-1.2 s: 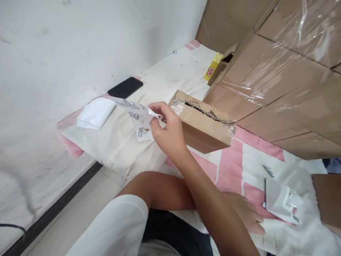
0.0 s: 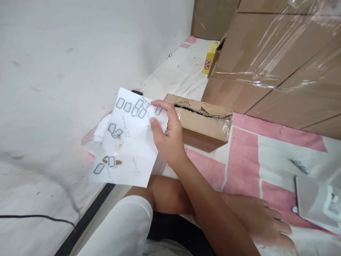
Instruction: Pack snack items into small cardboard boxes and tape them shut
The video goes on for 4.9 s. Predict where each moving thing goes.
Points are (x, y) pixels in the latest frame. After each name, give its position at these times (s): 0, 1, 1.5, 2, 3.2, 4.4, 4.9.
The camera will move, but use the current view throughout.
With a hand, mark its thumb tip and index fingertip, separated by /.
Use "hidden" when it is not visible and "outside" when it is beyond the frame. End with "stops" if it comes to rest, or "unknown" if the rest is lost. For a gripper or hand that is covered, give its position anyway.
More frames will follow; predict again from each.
small cardboard box with torn top seam: (200, 123) (200, 123) (200, 123) (200, 123) (200, 123) (186, 119) (180, 118)
white sheet with label stickers: (128, 139) (111, 152) (114, 153) (131, 191) (154, 195) (180, 172) (180, 172)
left hand: (270, 234)/(287, 249) (221, 202)/(229, 194) unknown
right hand: (155, 119)/(152, 103) (145, 123)/(139, 122) (145, 124)/(136, 124) (150, 144)/(147, 147) (178, 150)/(176, 151) (222, 148)/(219, 144) (216, 150)/(217, 134)

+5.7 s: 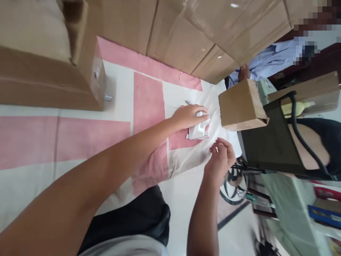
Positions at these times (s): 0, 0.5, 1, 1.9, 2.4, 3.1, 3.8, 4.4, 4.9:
left hand: (209, 116)/(208, 114) (206, 116)/(209, 117) (200, 118)/(209, 120) (201, 119)/(210, 121) (201, 119)/(209, 121) (206, 116)/(207, 119) (208, 122)/(210, 125) (206, 123)/(209, 124) (206, 120)/(208, 122)
right hand: (219, 143)/(218, 140) (212, 129)/(204, 129) (206, 133)/(204, 132) (205, 132)/(203, 132) (206, 132)/(203, 132) (209, 128)/(208, 131) (214, 138)/(212, 144) (209, 137)/(206, 145) (207, 139)/(207, 146)

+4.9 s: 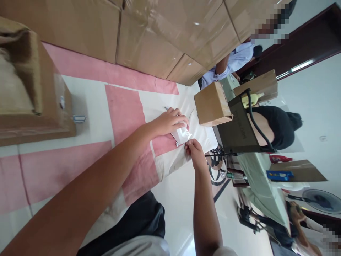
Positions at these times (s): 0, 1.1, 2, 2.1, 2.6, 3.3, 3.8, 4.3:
small cardboard box with torn top seam: (33, 89) (33, 89) outside hidden outside outside (170, 116) (232, 171)
left hand: (184, 124)/(187, 125) (196, 183)/(186, 180) unknown
right hand: (187, 140)/(188, 146) (171, 146)/(173, 136) outside outside outside outside/(7, 27) (206, 189)/(248, 154) (245, 187)/(258, 190)

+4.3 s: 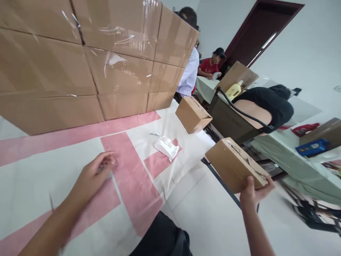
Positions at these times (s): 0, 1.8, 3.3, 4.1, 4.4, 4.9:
small cardboard box with torn top seam: (235, 166) (207, 130) (197, 115) (181, 100) stops
right hand: (248, 177)/(264, 175) (213, 138)/(225, 133) (199, 121)/(211, 117) (175, 107)/(188, 102) (175, 115)/(179, 111) (176, 125)/(178, 120)

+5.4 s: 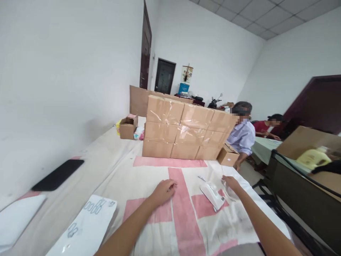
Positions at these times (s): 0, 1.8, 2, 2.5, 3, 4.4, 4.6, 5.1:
small cardboard box with open flaps: (128, 127) (128, 127) (128, 127) (128, 127) (128, 127) (119, 163) (140, 185) (152, 190)
yellow snack box: (118, 128) (118, 128) (118, 128) (118, 128) (118, 128) (105, 158) (126, 172) (145, 174)
left hand: (173, 187)/(177, 186) (95, 148)/(98, 157) (116, 150)/(127, 157) (121, 168)/(124, 179) (104, 209)/(111, 221) (98, 166)/(102, 168) (116, 182)/(122, 182) (131, 174)/(137, 173)

